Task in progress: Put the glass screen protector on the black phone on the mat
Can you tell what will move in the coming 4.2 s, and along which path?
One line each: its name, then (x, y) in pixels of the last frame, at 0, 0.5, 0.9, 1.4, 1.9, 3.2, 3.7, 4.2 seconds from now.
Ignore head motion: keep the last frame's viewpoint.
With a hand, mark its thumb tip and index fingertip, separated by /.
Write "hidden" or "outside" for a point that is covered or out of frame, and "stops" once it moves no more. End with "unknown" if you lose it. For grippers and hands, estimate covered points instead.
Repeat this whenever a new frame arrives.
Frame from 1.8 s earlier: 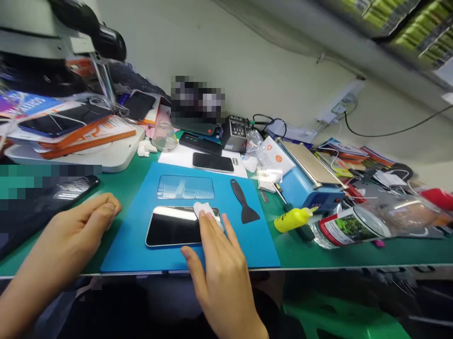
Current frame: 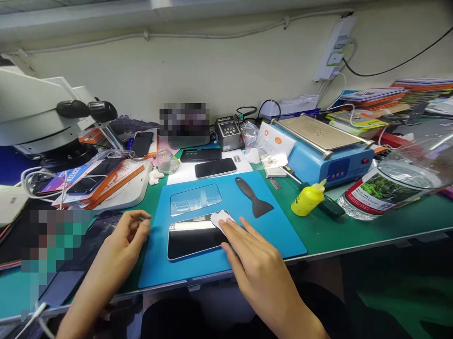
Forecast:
white cleaning wipe: (221, 219) (247, 232) (256, 209) (255, 209) (255, 209) (265, 206) stops
glass screen protector: (195, 200) (195, 200) (195, 200) (199, 196) (199, 196) hidden hidden (210, 256)
right hand: (230, 242)/(215, 220) (258, 221)/(245, 210) (275, 209)/(257, 192) (270, 207)/(256, 194) (269, 207)/(256, 197) unknown

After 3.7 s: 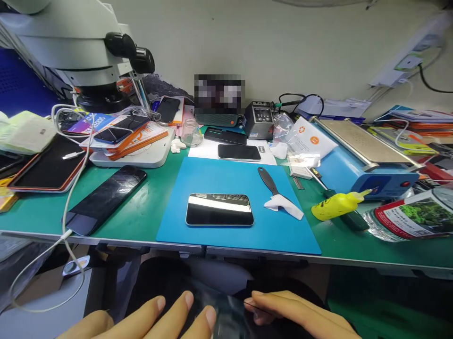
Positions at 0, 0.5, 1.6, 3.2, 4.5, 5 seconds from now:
glass screen protector: hidden (230, 233) (224, 211) (228, 214) (217, 218) (218, 215)

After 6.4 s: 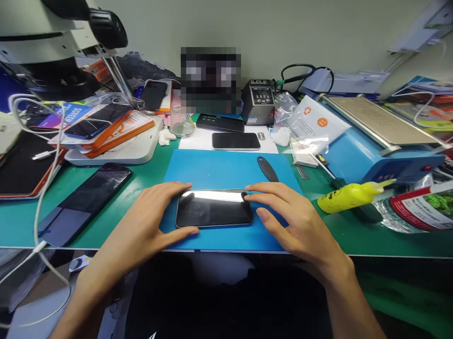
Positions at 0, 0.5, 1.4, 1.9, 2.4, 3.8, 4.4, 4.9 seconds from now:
glass screen protector: (214, 208) (217, 209) (192, 208) (215, 208) stops
left hand: (197, 225)/(191, 185) (191, 222)/(191, 182) (186, 221)/(187, 171) (185, 222)/(185, 173) (185, 223)/(187, 190) (182, 225)/(177, 187) stops
right hand: (258, 208)/(246, 199) (265, 205)/(249, 206) (197, 215)/(178, 210) (266, 217)/(244, 206) (254, 228)/(258, 185) (251, 225)/(250, 193) (252, 228)/(253, 185) (253, 224)/(254, 181)

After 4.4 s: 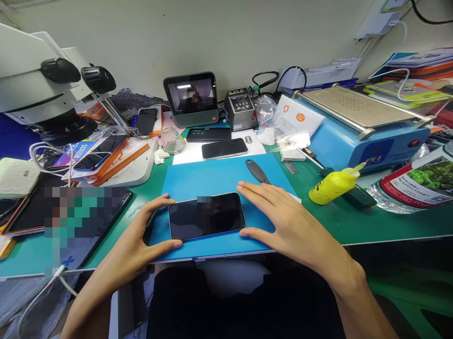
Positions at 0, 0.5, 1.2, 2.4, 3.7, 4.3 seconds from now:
left hand: (179, 235)/(171, 201) (179, 234)/(170, 198) (179, 234)/(177, 198) (184, 239)/(186, 213) (185, 234)/(180, 202) (184, 232)/(180, 203)
right hand: (242, 229)/(237, 188) (242, 226)/(238, 185) (240, 223)/(234, 190) (243, 231)/(236, 210) (218, 222)/(216, 202) (219, 223)/(227, 189)

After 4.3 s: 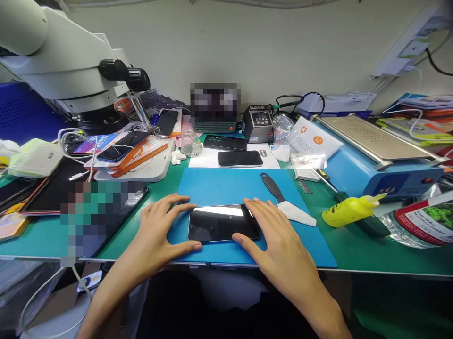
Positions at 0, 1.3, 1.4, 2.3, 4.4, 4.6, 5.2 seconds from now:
glass screen protector: (223, 223) (217, 230) (222, 231) hidden hidden hidden hidden
black-screened phone with pale back: (223, 224) (217, 229) (222, 229) (220, 231) (267, 226) (267, 228) (255, 225)
left hand: (197, 237)/(195, 206) (186, 227)/(183, 213) (194, 228)/(189, 217) (196, 232)/(190, 234) unknown
right hand: (236, 233)/(244, 200) (263, 227)/(254, 211) (265, 228)/(255, 212) (264, 234)/(258, 230) (279, 232)/(281, 219) (288, 231)/(279, 224) (287, 231)/(271, 221)

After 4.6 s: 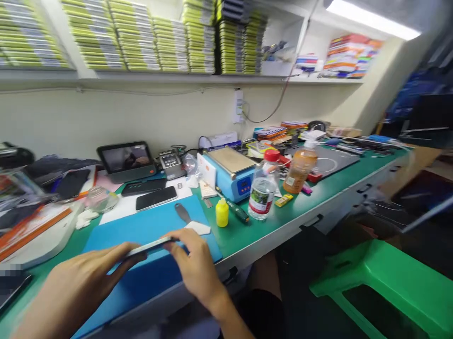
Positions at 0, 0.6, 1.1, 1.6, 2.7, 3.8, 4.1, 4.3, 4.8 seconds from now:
black-screened phone with pale back: (150, 247) (139, 249) (130, 262) (112, 274) (114, 252) (99, 248) (100, 249) (102, 247) (107, 246)
left hand: (139, 259)/(135, 250) (128, 257)/(135, 252) (105, 266)/(119, 254) (51, 288)/(88, 263) (101, 263)/(105, 257) (100, 247)/(117, 229) (98, 245)/(116, 230) stops
right hand: (165, 242)/(160, 239) (156, 242)/(155, 239) (153, 248)/(153, 240) (153, 248)/(153, 241) (163, 234)/(159, 232) (159, 238)/(158, 235) (154, 244)/(155, 239) (138, 260)/(137, 244) (127, 256)/(137, 250)

